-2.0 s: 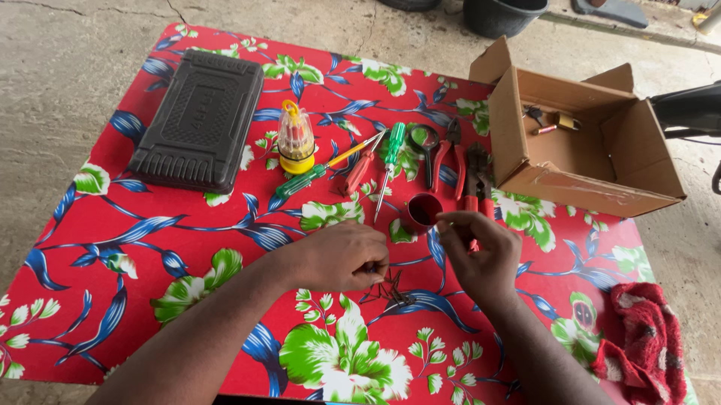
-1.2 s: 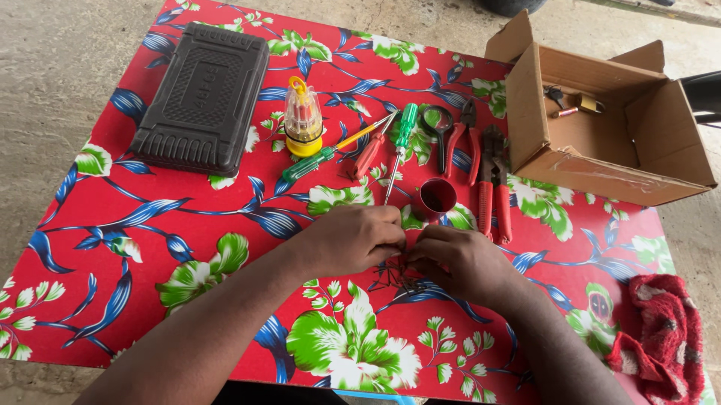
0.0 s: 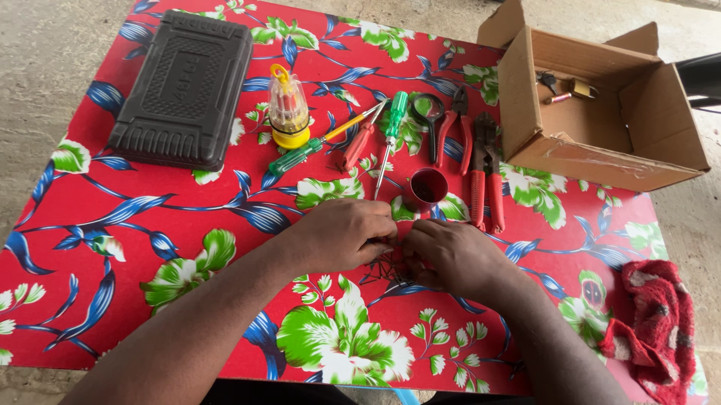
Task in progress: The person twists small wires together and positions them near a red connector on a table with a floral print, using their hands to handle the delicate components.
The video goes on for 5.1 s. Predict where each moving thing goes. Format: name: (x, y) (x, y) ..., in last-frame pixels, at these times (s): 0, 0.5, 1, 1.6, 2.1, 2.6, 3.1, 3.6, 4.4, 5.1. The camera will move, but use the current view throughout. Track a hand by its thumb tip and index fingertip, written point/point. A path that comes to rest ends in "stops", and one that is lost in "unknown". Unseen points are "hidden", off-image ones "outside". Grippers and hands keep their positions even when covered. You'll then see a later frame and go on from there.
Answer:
small dark nail: hidden (427, 257) (407, 245) (445, 182) hidden hidden hidden hidden hidden hidden
left hand: (384, 250)/(384, 241) (385, 254)/(382, 242) (385, 259)/(385, 249) (387, 253)/(389, 246) (385, 256)/(375, 234) (381, 249)/(370, 232) (379, 267)/(379, 256) (382, 262)/(371, 249) (391, 235)/(382, 228) (395, 250)/(387, 241)
right hand: (415, 273)/(412, 254) (430, 274)/(424, 255) (430, 247)/(412, 239) (456, 190)/(456, 181) (403, 266)/(398, 250) (396, 263)/(394, 248) (393, 260)/(403, 251) (398, 243)/(413, 240) (434, 205)/(435, 201) (443, 186)/(448, 185)

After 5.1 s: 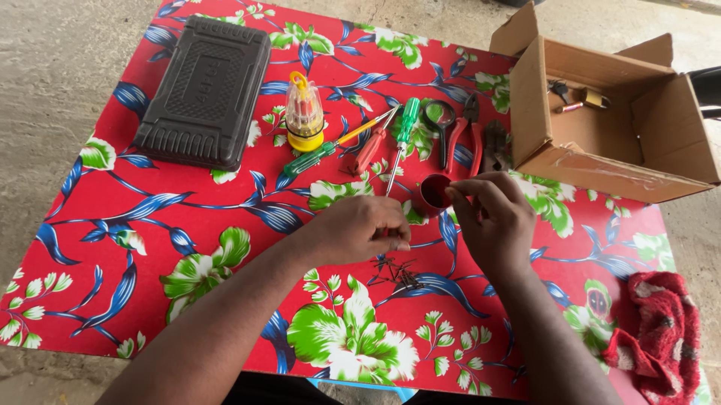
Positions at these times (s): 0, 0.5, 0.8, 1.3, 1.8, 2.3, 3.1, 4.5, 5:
left hand: (403, 250)/(396, 242) (396, 260)/(388, 248) (383, 266)/(384, 255) (378, 266)/(379, 259) (392, 261)/(384, 253) (398, 233)/(396, 226) (406, 234)/(402, 225) (408, 231)/(401, 234) (408, 220)/(419, 229)
right hand: (452, 189)/(457, 188) (432, 252)/(427, 243) (422, 273)/(414, 263) (426, 270)/(424, 254) (451, 196)/(455, 188) (409, 250)/(413, 237) (422, 239)/(422, 233) (418, 245)/(425, 220) (417, 235)/(427, 229)

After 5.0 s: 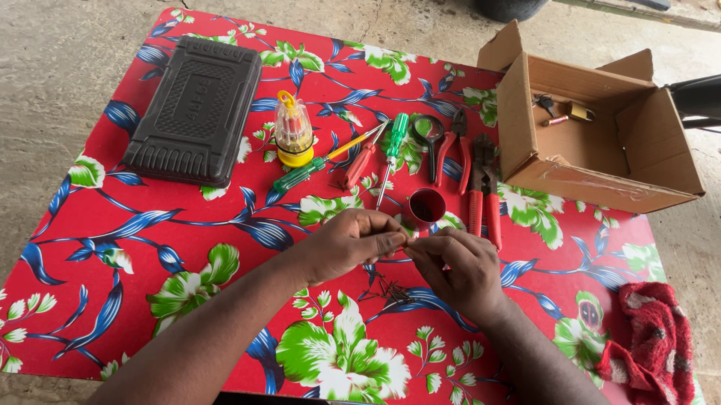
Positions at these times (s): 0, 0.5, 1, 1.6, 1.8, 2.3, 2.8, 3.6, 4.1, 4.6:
left hand: (400, 236)/(411, 244) (396, 236)/(406, 230) (381, 271)/(371, 264) (362, 270)/(361, 265) (364, 270)/(363, 265) (363, 269)/(362, 264) (385, 260)/(383, 251) (362, 269)/(359, 264) (366, 274)/(365, 264) (387, 265)/(383, 254)
right hand: (410, 251)/(419, 245) (445, 221)/(457, 219) (434, 221)/(444, 199) (427, 227)/(431, 209) (425, 230)/(428, 212) (421, 236)/(419, 222) (404, 268)/(400, 256) (445, 209)/(449, 205) (427, 233)/(428, 219) (403, 273)/(404, 263)

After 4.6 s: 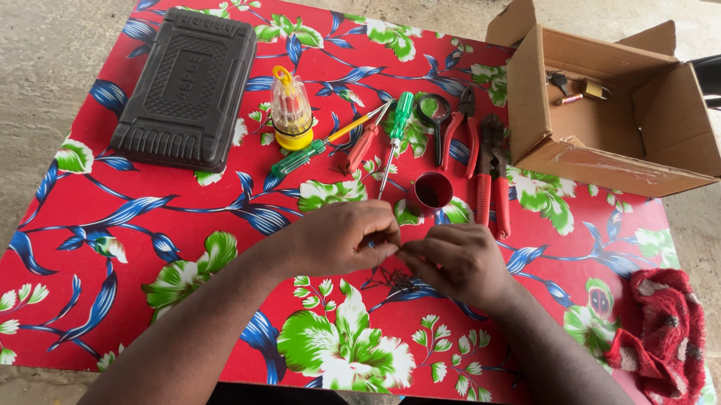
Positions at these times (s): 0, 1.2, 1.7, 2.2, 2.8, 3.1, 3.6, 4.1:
left hand: (391, 254)/(387, 243) (371, 267)/(369, 256) (387, 264)/(386, 250) (387, 261)/(386, 248) (383, 258)/(374, 251) (373, 265)/(366, 256) (371, 264)/(368, 258) (379, 275)/(373, 272)
right hand: (408, 262)/(409, 252) (433, 212)/(440, 197) (408, 250)/(413, 238) (405, 259)/(412, 252) (440, 212)/(452, 220) (458, 186)/(468, 194) (425, 214)/(426, 206) (417, 229)/(421, 217)

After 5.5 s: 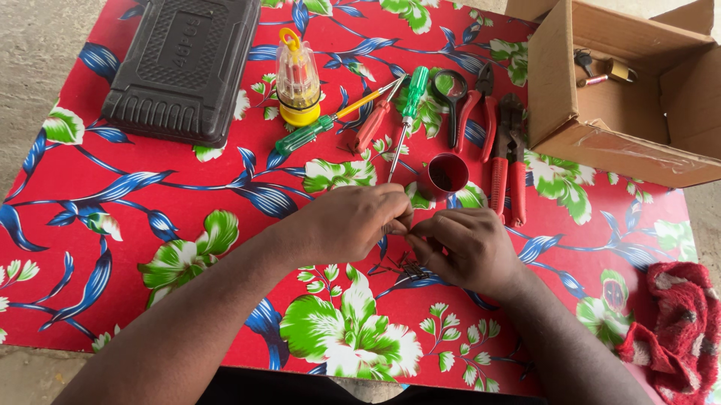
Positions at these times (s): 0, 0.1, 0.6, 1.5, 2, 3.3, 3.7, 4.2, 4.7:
left hand: (396, 226)/(399, 215) (408, 229)/(399, 214) (409, 228)/(399, 216) (392, 249)/(385, 235) (393, 247)/(384, 233) (402, 246)/(394, 233) (391, 232)/(378, 226) (385, 232)/(379, 224) (388, 239)/(378, 233)
right hand: (415, 243)/(421, 236) (414, 238)/(421, 236) (472, 170)/(478, 171) (411, 270)/(404, 259) (412, 277)/(411, 266) (414, 249)/(420, 234) (423, 227)/(422, 233) (445, 220)/(442, 226) (473, 166)/(472, 167)

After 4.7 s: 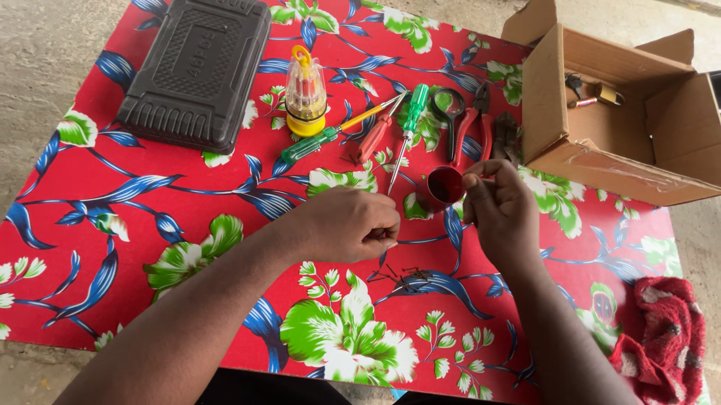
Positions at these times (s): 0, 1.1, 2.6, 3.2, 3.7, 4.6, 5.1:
left hand: (388, 246)/(379, 239) (404, 230)/(396, 224) (398, 242)/(389, 236) (398, 243)/(395, 233) (397, 243)/(391, 234) stops
right hand: (470, 177)/(468, 178) (436, 213)/(435, 200) (472, 187)/(474, 194) (415, 283)/(415, 269) (426, 267)/(427, 257) (482, 176)/(494, 185) (441, 236)/(441, 226)

